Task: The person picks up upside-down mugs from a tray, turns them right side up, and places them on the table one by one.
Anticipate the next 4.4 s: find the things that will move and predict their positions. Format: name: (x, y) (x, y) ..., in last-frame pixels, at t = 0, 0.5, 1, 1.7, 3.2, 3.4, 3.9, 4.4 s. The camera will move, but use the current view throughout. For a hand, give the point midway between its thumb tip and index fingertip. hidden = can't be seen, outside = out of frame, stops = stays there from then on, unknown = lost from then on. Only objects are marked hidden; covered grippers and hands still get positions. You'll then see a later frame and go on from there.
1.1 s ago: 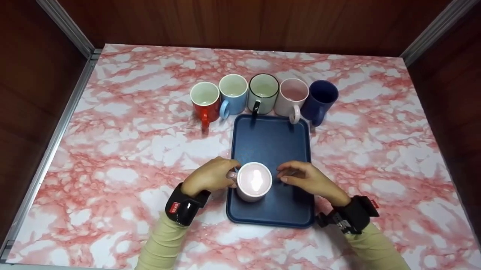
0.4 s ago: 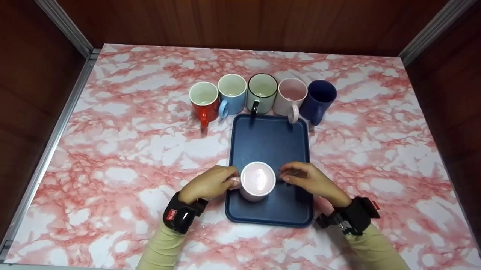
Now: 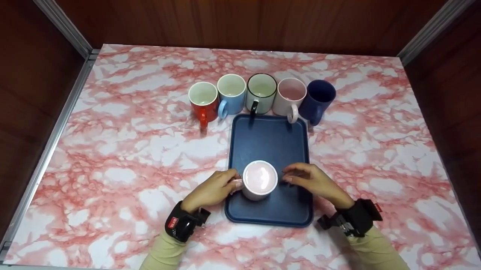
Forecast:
pale pink mug: (259, 180) (264, 176) (267, 170) (268, 164) (280, 153) (282, 151) (287, 149) (290, 145)
left hand: (245, 182) (250, 179) (254, 175) (258, 170) (266, 166) (268, 166) (276, 164) (280, 162)
right hand: (289, 173) (292, 177) (291, 184) (282, 192) (282, 175) (284, 174) (289, 172) (295, 168)

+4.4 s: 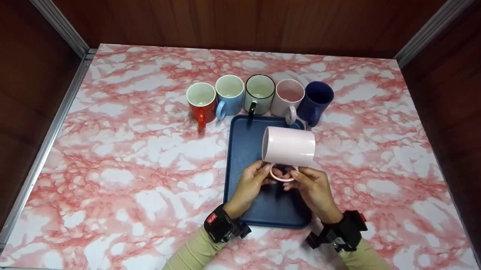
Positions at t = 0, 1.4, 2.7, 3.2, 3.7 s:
pale pink mug: (289, 146) (339, 133) (349, 106) (344, 104) (343, 104)
left hand: (278, 163) (246, 146) (235, 150) (231, 150) (231, 149)
right hand: (294, 169) (351, 151) (358, 119) (354, 114) (354, 118)

